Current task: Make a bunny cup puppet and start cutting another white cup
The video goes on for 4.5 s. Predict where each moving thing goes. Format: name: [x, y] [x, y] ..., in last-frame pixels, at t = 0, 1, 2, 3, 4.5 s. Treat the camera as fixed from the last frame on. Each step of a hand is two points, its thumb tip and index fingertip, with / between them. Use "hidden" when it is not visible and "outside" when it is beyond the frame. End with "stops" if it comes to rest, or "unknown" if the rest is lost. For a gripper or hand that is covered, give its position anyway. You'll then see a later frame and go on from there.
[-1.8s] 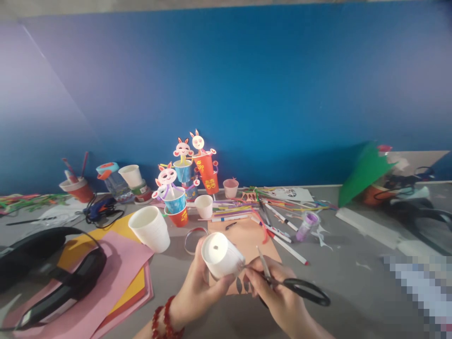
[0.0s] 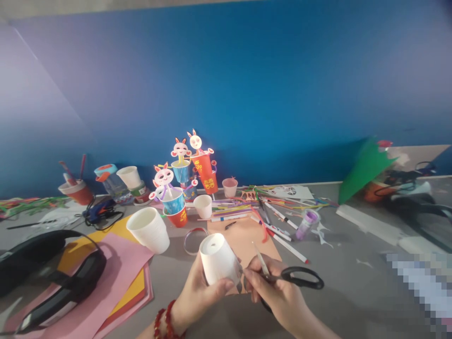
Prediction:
black-handled scissors: [278, 279] [276, 287] [278, 281] [281, 298] [281, 279]
right hand: [246, 270]/[251, 289] [245, 275]/[250, 293] [245, 277]/[252, 295] [247, 283]/[249, 298] [247, 273]/[254, 288]

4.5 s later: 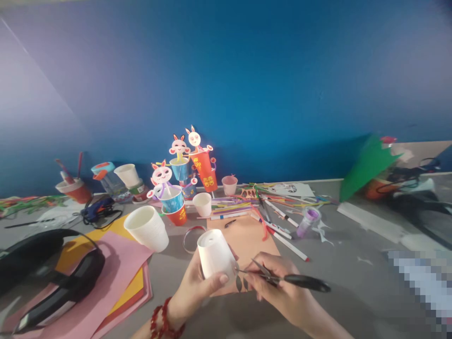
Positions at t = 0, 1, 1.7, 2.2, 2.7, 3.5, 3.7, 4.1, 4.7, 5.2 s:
black-handled scissors: [281, 279] [279, 270] [280, 276] [283, 277] [280, 272] [291, 283] [295, 276] [289, 286] [282, 282] [293, 278]
left hand: [228, 276]/[225, 250] [234, 282]/[223, 250] [233, 285]/[226, 256] [233, 285]/[227, 256] [235, 281]/[224, 248] [226, 274]/[233, 255] [220, 268]/[232, 254] [220, 271]/[232, 256] [231, 274]/[229, 252] [218, 259]/[233, 254]
right hand: [246, 273]/[253, 288] [247, 264]/[254, 280] [246, 269]/[253, 290] [247, 271]/[255, 289] [247, 264]/[255, 283] [256, 270]/[261, 291] [259, 266]/[265, 289] [254, 280]/[259, 297] [248, 275]/[256, 297] [257, 270]/[256, 286]

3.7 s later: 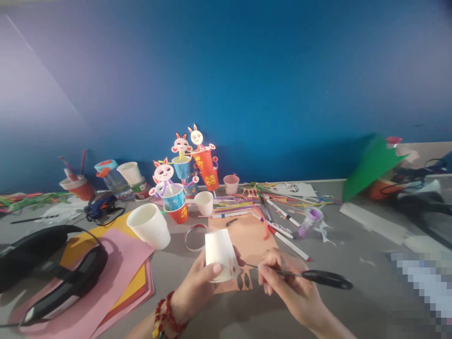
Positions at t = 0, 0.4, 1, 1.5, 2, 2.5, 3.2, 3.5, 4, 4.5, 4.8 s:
white paper cup: [221, 255] [222, 257] [225, 258] [223, 256] [226, 254] [230, 262] [231, 275] [229, 268] [229, 268] [229, 268] [229, 260]
black-handled scissors: [297, 275] [291, 285] [283, 281] [294, 278] [286, 308] [286, 295] [289, 270] [291, 303] [288, 295] [283, 292] [283, 292]
left hand: [222, 266]/[233, 252] [222, 269]/[234, 255] [232, 272]/[230, 250] [219, 257]/[234, 252] [220, 254]/[236, 252] [222, 260]/[225, 232] [230, 286]/[237, 256] [228, 280]/[230, 248] [227, 266]/[226, 266] [227, 267]/[229, 270] [228, 265]/[230, 266]
right hand: [260, 265]/[266, 288] [255, 278]/[261, 296] [249, 274]/[257, 295] [259, 269]/[257, 285] [248, 281]/[238, 283] [253, 270]/[244, 271] [259, 258]/[257, 268] [255, 285]/[248, 293] [252, 275]/[245, 281] stops

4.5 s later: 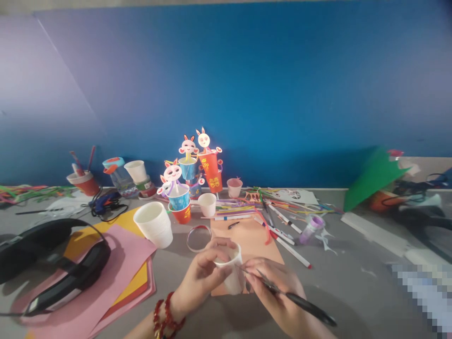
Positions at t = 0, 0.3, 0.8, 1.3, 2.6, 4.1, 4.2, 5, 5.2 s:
white paper cup: [232, 268] [232, 261] [235, 270] [231, 259] [228, 252] [239, 249] [239, 249] [236, 242] [236, 243]
black-handled scissors: [286, 295] [286, 294] [283, 297] [281, 283] [278, 272] [278, 283] [279, 283] [281, 314] [281, 321]
right hand: [253, 276]/[245, 281] [253, 275]/[246, 280] [251, 277]/[244, 281] [249, 269]/[244, 278] [248, 261]/[244, 273] [250, 265]/[247, 274] [251, 265]/[246, 273] [249, 274]/[240, 275] [247, 272]/[238, 273]

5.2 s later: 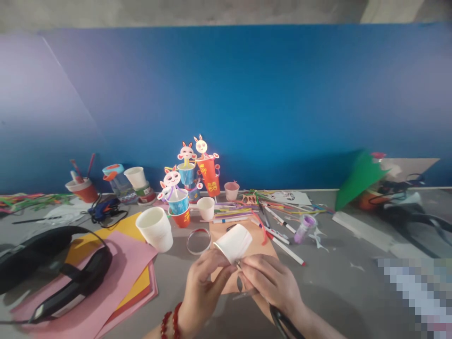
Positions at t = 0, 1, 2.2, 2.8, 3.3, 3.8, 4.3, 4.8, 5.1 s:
white paper cup: [234, 243] [225, 220] [221, 222] [212, 232] [211, 237] [206, 252] [205, 261] [208, 260] [209, 273]
black-handled scissors: [275, 312] [261, 266] [266, 257] [269, 276] [273, 269] [276, 300] [274, 274] [276, 270] [275, 296]
left hand: [232, 265]/[233, 269] [218, 236]/[216, 242] [228, 243]/[226, 230] [220, 246]/[208, 214] [220, 248]/[206, 225] [213, 261]/[207, 229] [217, 275]/[210, 245] [219, 278]/[207, 249] [173, 271]/[214, 245]
right hand: [244, 270]/[237, 271] [234, 246]/[227, 254] [240, 239]/[234, 243] [240, 252]/[232, 260] [243, 249]/[236, 254] [238, 262]/[230, 269] [241, 257]/[237, 276] [242, 253]/[238, 265] [240, 264]/[233, 275]

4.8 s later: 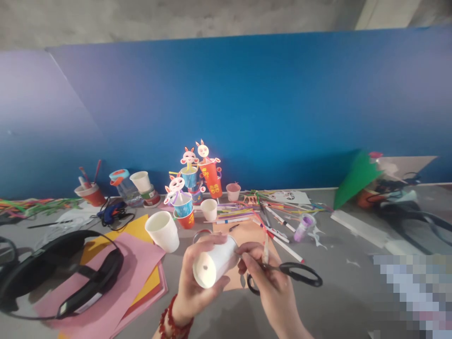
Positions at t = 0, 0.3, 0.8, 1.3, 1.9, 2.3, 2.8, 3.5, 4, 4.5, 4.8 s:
white paper cup: [215, 262] [217, 274] [221, 280] [225, 282] [228, 281] [229, 284] [232, 279] [230, 260] [229, 257] [231, 255] [233, 257]
black-handled scissors: [276, 269] [275, 292] [276, 314] [279, 308] [281, 283] [282, 309] [284, 308] [281, 267] [280, 283] [280, 266] [281, 264]
left hand: [226, 277]/[214, 252] [186, 273]/[220, 248] [227, 281]/[233, 251] [231, 285]/[237, 256] [233, 280]/[235, 265] [230, 272]/[233, 263] [232, 272]/[232, 264] [235, 271]/[234, 275] [232, 265]/[235, 265] [229, 265]/[236, 271] [232, 264]/[235, 270]
right hand: [246, 255]/[242, 266] [244, 264]/[238, 274] [241, 273]/[231, 274] [246, 277]/[238, 284] [249, 269]/[244, 282] [247, 279]/[239, 277] [248, 273]/[238, 270] [247, 262]/[247, 273] [247, 265]/[241, 268] [244, 258]/[246, 271] [245, 255]/[248, 269]

